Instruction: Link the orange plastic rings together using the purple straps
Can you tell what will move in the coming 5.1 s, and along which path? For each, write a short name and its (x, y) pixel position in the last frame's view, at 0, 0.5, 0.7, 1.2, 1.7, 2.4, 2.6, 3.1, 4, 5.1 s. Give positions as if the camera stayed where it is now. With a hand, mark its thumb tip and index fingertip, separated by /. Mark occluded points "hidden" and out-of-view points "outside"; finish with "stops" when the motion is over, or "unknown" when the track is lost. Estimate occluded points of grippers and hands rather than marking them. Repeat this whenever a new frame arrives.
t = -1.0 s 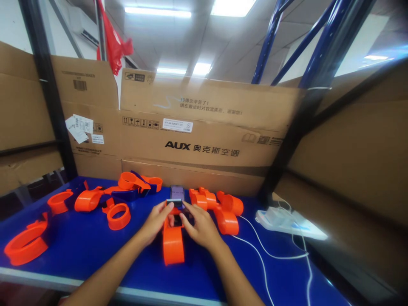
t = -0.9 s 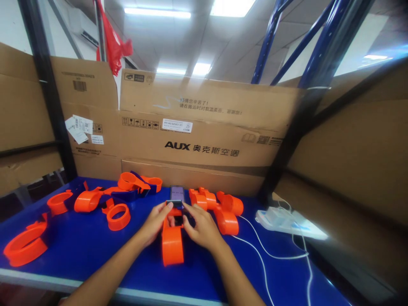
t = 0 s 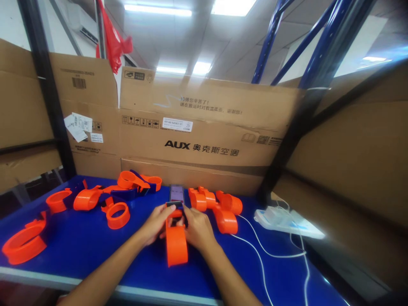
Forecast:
orange plastic ring with handle: (176, 240) (173, 240) (169, 240) (169, 245) (163, 240) (165, 239) (168, 243) (164, 238) (161, 230) (169, 243)
small purple clip: hidden hidden hidden (181, 213) (200, 203) hidden hidden hidden hidden hidden
left hand: (175, 206)/(177, 211) (173, 206)/(175, 210) (173, 205)/(173, 211) (174, 207)/(173, 215) (169, 203)/(168, 210) (170, 202)/(169, 210) (173, 205)/(175, 210) (168, 200)/(170, 211) (161, 194)/(159, 213) (175, 207)/(177, 208)
right hand: (184, 219)/(180, 204) (183, 220)/(179, 205) (181, 216)/(179, 204) (182, 217)/(181, 215) (198, 202)/(195, 200) (193, 205)/(190, 198) (181, 215)/(176, 203) (185, 211)/(180, 200) (182, 206)/(180, 205) (181, 203)/(181, 204)

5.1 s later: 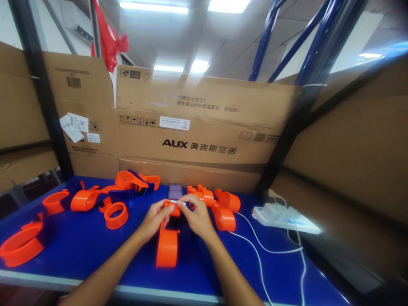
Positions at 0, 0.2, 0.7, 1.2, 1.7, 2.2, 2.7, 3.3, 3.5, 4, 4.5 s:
orange plastic ring with handle: (167, 241) (161, 236) (141, 222) (142, 220) (143, 220) (154, 238) (170, 210) (231, 181) (248, 185) (235, 199) (237, 205)
orange plastic ring with handle: (129, 180) (129, 180) (129, 180) (129, 180) (129, 180) (129, 180) (129, 180) (129, 180) (130, 181) (146, 187) (168, 181)
left hand: (173, 205)/(175, 206) (168, 201)/(169, 204) (137, 187)/(141, 201) (137, 187)/(140, 202) (139, 188)/(141, 203) (164, 197)/(166, 208) (157, 191)/(160, 195) (145, 190)/(141, 176) (132, 185)/(126, 172) (145, 192)/(140, 188) (167, 185)/(161, 185)
right hand: (179, 202)/(179, 202) (182, 200)/(181, 202) (172, 209)/(172, 211) (158, 242)/(155, 233) (157, 264)/(152, 251) (184, 205)/(181, 207) (171, 221)/(173, 197) (229, 182)/(238, 175) (242, 182)/(256, 180) (229, 192)/(236, 192) (189, 195)/(193, 176)

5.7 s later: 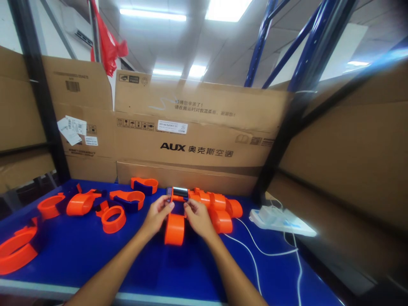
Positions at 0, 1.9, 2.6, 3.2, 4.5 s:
orange plastic ring with handle: (175, 224) hidden (151, 216) (166, 222) (168, 237)
purple strap: (179, 199) (171, 216) hidden hidden hidden
black roller: (180, 192) hidden (161, 186) (175, 191) (172, 201)
right hand: (184, 202)/(184, 209) (177, 211)/(177, 204) (176, 210)/(174, 221) (180, 206)/(184, 190) (179, 211)/(178, 196)

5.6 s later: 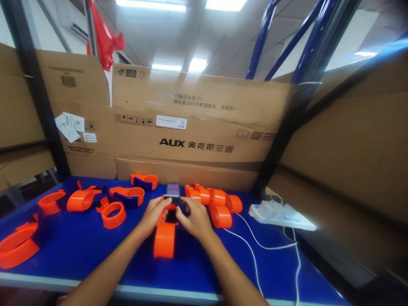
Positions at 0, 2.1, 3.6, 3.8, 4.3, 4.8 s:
orange plastic ring with handle: (165, 234) hidden (142, 214) (141, 213) (154, 210) (158, 228)
black roller: (172, 199) (185, 204) hidden hidden hidden hidden
right hand: (179, 207)/(179, 199) (181, 201)/(180, 200) (175, 205)/(173, 207) (162, 218)/(160, 219) (167, 211)/(165, 196) (160, 244)/(158, 216)

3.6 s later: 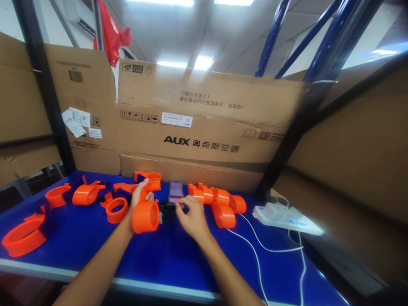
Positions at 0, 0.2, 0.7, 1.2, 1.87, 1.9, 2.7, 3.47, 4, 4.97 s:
orange plastic ring with handle: (146, 211) (145, 210) (158, 207) (162, 225) (157, 239) (155, 239) (155, 252) stops
orange plastic ring with handle: (126, 188) (126, 188) (126, 188) (126, 188) (139, 186) (140, 184) (186, 199) (171, 214) (173, 213) (161, 208)
purple strap: hidden hidden hidden hidden hidden hidden (187, 184) (175, 199) (176, 199) (195, 204)
left hand: (149, 179)/(145, 195) (146, 178)/(145, 195) (150, 179)/(153, 192) (163, 187)/(166, 190) (146, 195)/(148, 191) (147, 194)/(149, 189) (178, 219)/(177, 219) (171, 188)/(174, 191) (173, 188)/(175, 190) (151, 179)/(163, 184)
right hand: (178, 204)/(177, 205) (166, 215)/(163, 217) (171, 209)/(169, 194) (164, 242)/(162, 213) (158, 251)/(158, 230) (158, 249)/(159, 231) (193, 190)/(190, 191) (182, 196)/(177, 190) (184, 193)/(178, 190) (201, 193)/(199, 184)

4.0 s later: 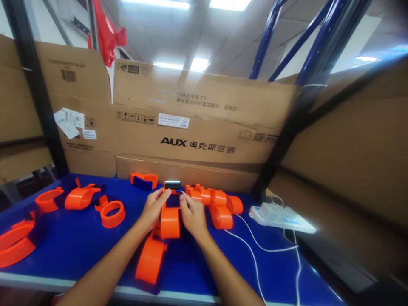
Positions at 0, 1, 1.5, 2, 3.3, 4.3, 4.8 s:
orange plastic ring with handle: (170, 217) (157, 212) (157, 214) (155, 216) (165, 220) (167, 220) (168, 217)
purple strap: (173, 201) (192, 205) (195, 203) hidden hidden hidden hidden
left hand: (170, 190)/(172, 192) (148, 181)/(160, 186) (150, 182)/(158, 186) (152, 184)/(157, 191) (169, 190)/(168, 198) (171, 191)/(172, 196) (165, 184)/(168, 196)
right hand: (181, 195)/(175, 191) (198, 194)/(196, 185) (201, 197)/(199, 187) (183, 212)/(179, 210) (177, 199)/(176, 182) (180, 202)/(175, 187) (178, 200)/(174, 186)

